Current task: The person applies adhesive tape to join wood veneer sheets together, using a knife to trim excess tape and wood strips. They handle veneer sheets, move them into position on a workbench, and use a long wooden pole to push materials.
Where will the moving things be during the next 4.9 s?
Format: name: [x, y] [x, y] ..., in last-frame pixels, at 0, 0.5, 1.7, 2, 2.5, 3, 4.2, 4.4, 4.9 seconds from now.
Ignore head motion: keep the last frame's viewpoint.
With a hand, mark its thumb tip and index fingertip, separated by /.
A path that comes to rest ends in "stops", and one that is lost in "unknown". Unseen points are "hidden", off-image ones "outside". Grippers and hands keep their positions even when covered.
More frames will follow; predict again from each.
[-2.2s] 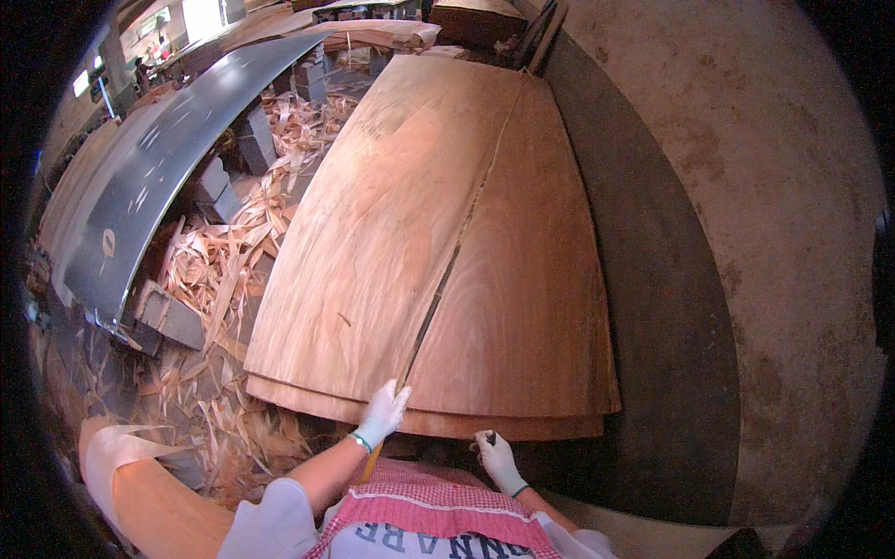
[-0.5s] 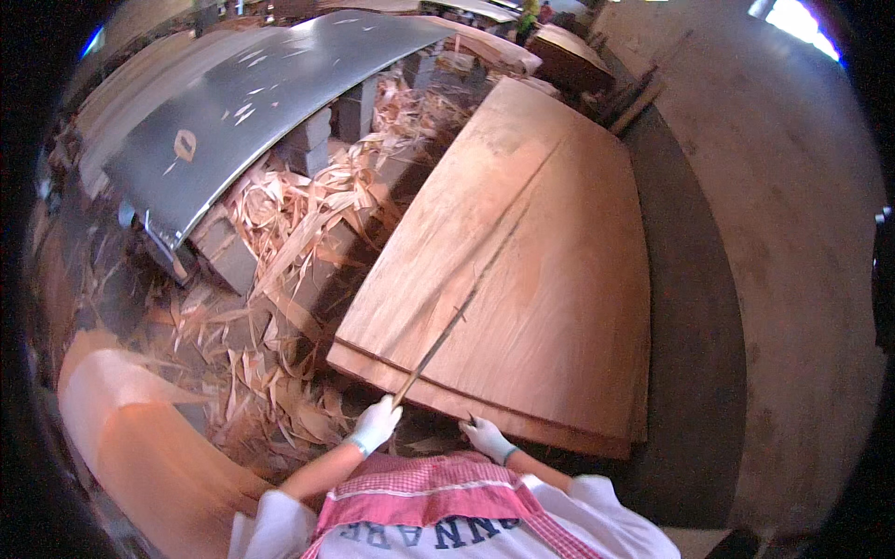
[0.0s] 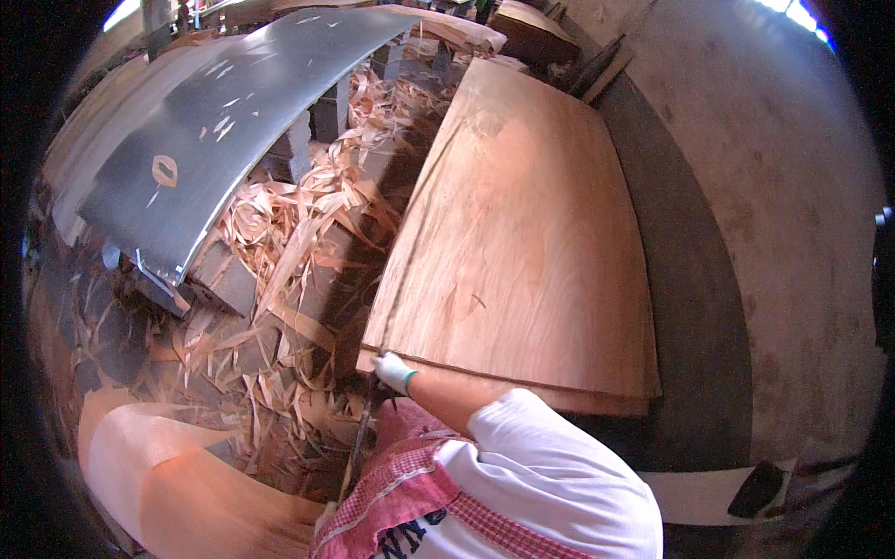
long bamboo pole: [397, 296] [375, 257] [319, 231] [303, 213] [247, 184] [143, 195] [44, 231] [41, 239] hidden
small black knife: [382, 352] hidden [248, 283] [221, 274] [180, 258] [145, 242] [64, 264] [62, 250] [65, 232]
left hand: [346, 502]/[339, 506] [251, 438]/[246, 442] [157, 341]/[157, 338] [154, 344]/[155, 341] [140, 347]/[141, 344] [106, 372]/[104, 377] unknown
right hand: [379, 354]/[380, 362] [329, 299]/[325, 309] [239, 275]/[242, 286] [232, 274]/[236, 284] [205, 245]/[203, 256] [143, 210]/[143, 219] [66, 256]/[66, 260] [63, 249]/[65, 249] [62, 237]/[65, 238]

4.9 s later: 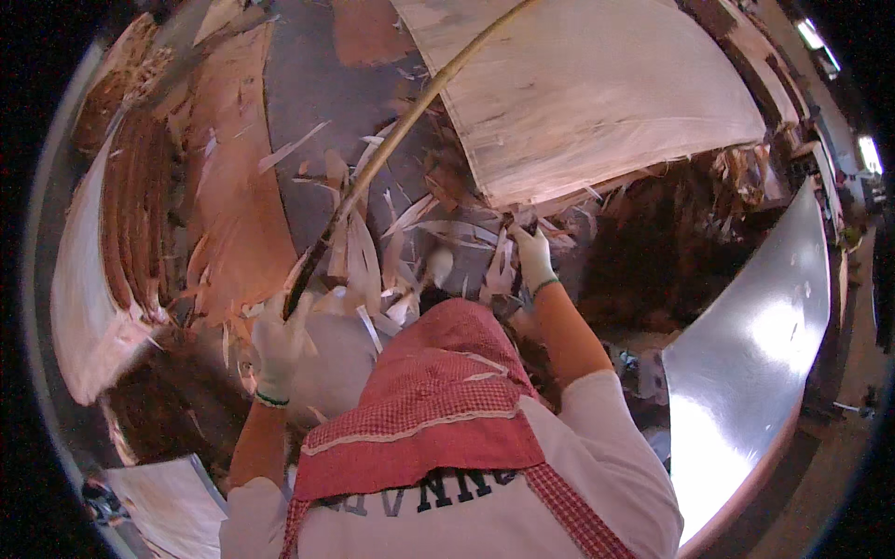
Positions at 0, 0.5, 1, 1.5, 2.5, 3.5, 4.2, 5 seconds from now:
long bamboo pole: [413, 116] [513, 60] [519, 56] hidden hidden hidden hidden hidden
small black knife: [530, 228] [513, 197] [496, 73] [445, 45] hidden [587, 172] [763, 468] [731, 528]
large pale veneer sheet with torn notch: [601, 84] [542, 58] [536, 2] outside outside outside [767, 143] [803, 373]
left hand: [308, 302]/[302, 300] [350, 131]/[343, 136] [416, 87]/[413, 91] [420, 112]/[425, 113] [378, 13]/[385, 25] [386, 13]/[393, 15] [578, 63]/[586, 66] [693, 311]/[692, 310]
right hand: [515, 229]/[516, 230] [505, 190]/[512, 191] [484, 65]/[492, 69] [436, 46]/[441, 52] [511, 23]/[511, 32] [562, 156]/[569, 165] [751, 455]/[745, 458] [728, 524]/[725, 526]

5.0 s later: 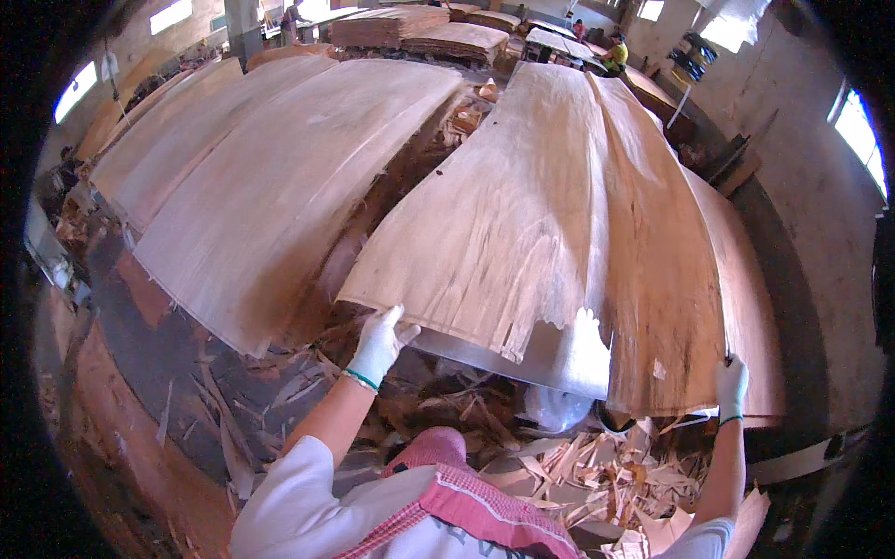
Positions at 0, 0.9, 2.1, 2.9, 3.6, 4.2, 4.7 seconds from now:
long bamboo pole: hidden hidden [668, 409] [696, 415] [691, 324] [650, 283] [667, 288]
small black knife: [729, 359] [693, 376] [669, 425] hidden hidden [650, 397] [660, 399]
large pale veneer sheet with torn notch: [566, 203] [556, 223] [563, 221] [593, 222] [622, 255] [629, 275] [629, 275]
left hand: [396, 305]/[400, 304] [452, 350]/[451, 350] [437, 343]/[434, 345] [433, 341]/[427, 343] [420, 331]/[419, 336] [468, 363]/[464, 363] [762, 425]/[768, 413]
right hand: [720, 362]/[721, 364] [690, 378]/[691, 379] [669, 425]/[673, 428] [694, 433]/[698, 434] [669, 455]/[671, 456] [647, 393]/[647, 398] [658, 398]/[659, 395]

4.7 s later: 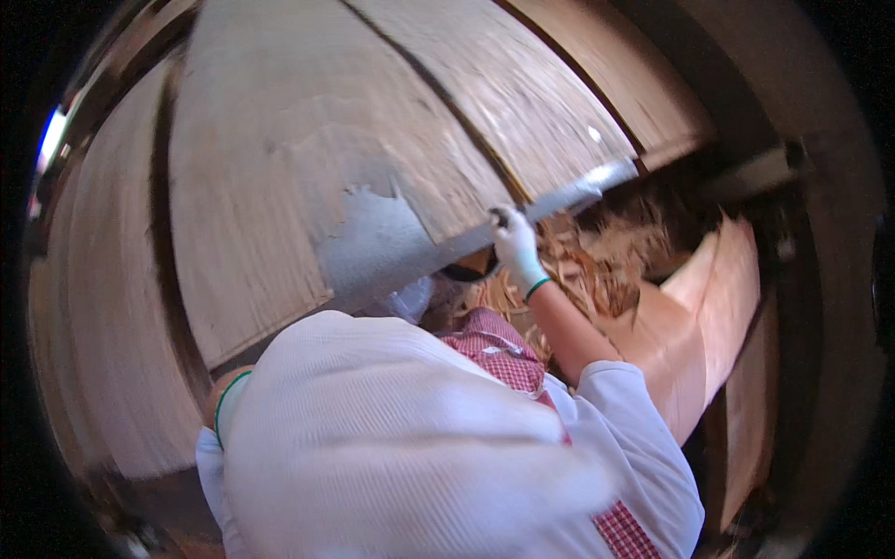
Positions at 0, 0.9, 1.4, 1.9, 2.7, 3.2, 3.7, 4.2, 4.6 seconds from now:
small black knife: [501, 218] [620, 457] [709, 423] [707, 322] [684, 241] [688, 297] [688, 332] [546, 243] [562, 264]
pinkish veneer strip: [654, 356] [674, 387] [735, 405] [766, 308] [655, 150] [535, 60] [491, 174] [402, 179] [393, 195]
left hand: [459, 556]/[512, 496] [547, 278]/[553, 262] [625, 333]/[628, 324] [665, 255]/[679, 264] unknown
right hand: [497, 219]/[497, 212] [650, 458]/[642, 459] [716, 413]/[712, 413] [704, 299]/[703, 294] [676, 229]/[679, 211] [614, 188]/[612, 187] [665, 302]/[668, 300] [519, 227]/[523, 233] [523, 233]/[522, 237]

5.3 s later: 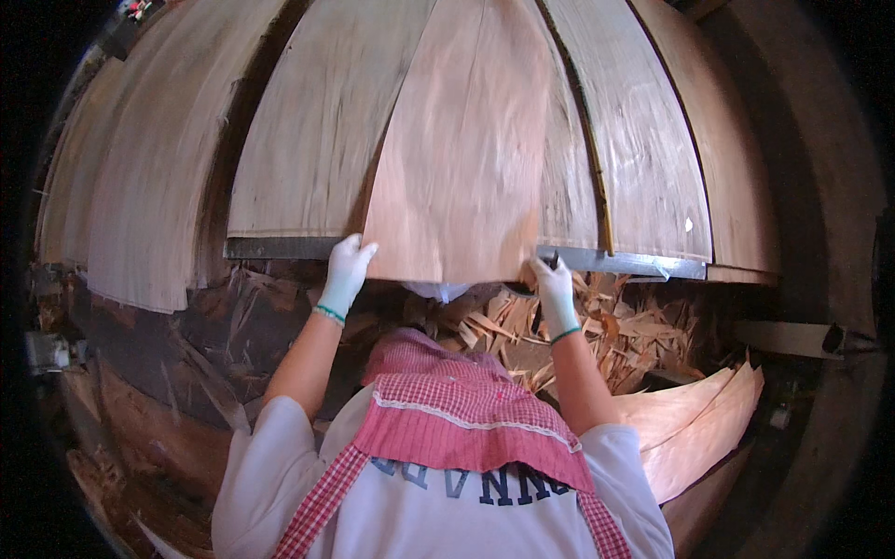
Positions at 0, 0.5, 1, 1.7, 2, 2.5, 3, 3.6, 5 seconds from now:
small black knife: [552, 261] [539, 221] [543, 221] [494, 208] [471, 202] [471, 206] [436, 109] [378, 237] [499, 129]
pinkish veneer strip: [461, 133] [452, 120] [454, 128] [483, 97] [459, 122] [461, 102] [464, 89] [453, 127] [453, 127]
left hand: [373, 246]/[375, 242] [371, 206]/[363, 205] [374, 208]/[363, 202] [449, 200]/[441, 198] [359, 206]/[351, 204] [434, 121]/[444, 100] [437, 79]/[452, 67] [446, 87]/[453, 70] [465, 101]/[483, 94]
right hand: [532, 254]/[531, 261] [527, 219]/[532, 223] [528, 220]/[536, 222] [471, 199]/[471, 207] [458, 198]/[471, 208] [461, 198]/[467, 212] [432, 113]/[440, 122] [367, 244]/[377, 251] [506, 144]/[516, 148]

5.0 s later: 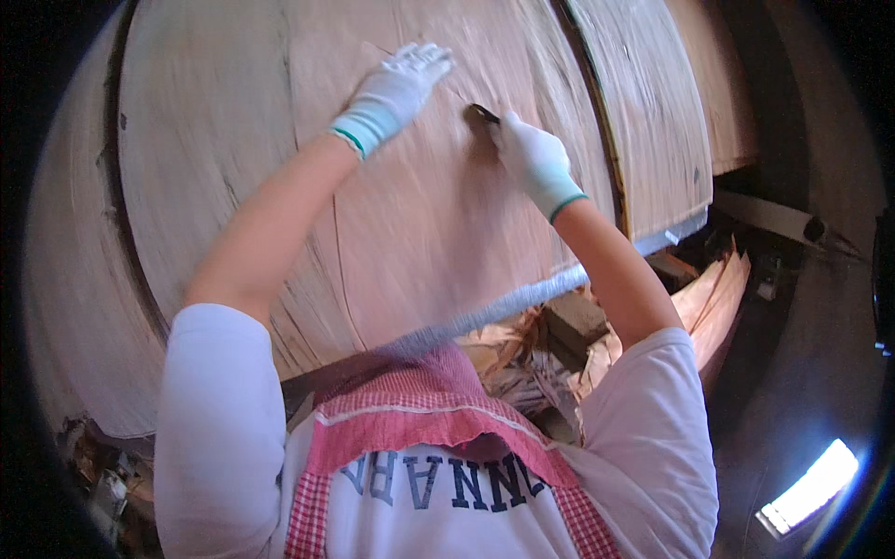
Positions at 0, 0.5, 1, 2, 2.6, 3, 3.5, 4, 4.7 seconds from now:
small black knife: [487, 115] [535, 361] [542, 95] [756, 39] [782, 125] [678, 244] [697, 249] [692, 297] [496, 244]
pinkish veneer strip: [420, 147] [420, 147] [417, 51] outside [628, 23] [581, 5] stops
strip of white tape: [670, 236] [670, 236] [670, 236] [670, 236] [670, 236] [670, 236] [682, 253] [665, 290] [413, 288]
left hand: [426, 80]/[450, 61] [421, 79]/[445, 59] [424, 114]/[420, 93] [476, 142]/[475, 106] [579, 273]/[574, 253] [588, 280]/[582, 266] [597, 291]/[589, 276] [659, 301]/[661, 285] [341, 328]/[338, 332]
right hand: [504, 139]/[516, 139] [535, 358]/[543, 351] [527, 114]/[546, 115] unknown

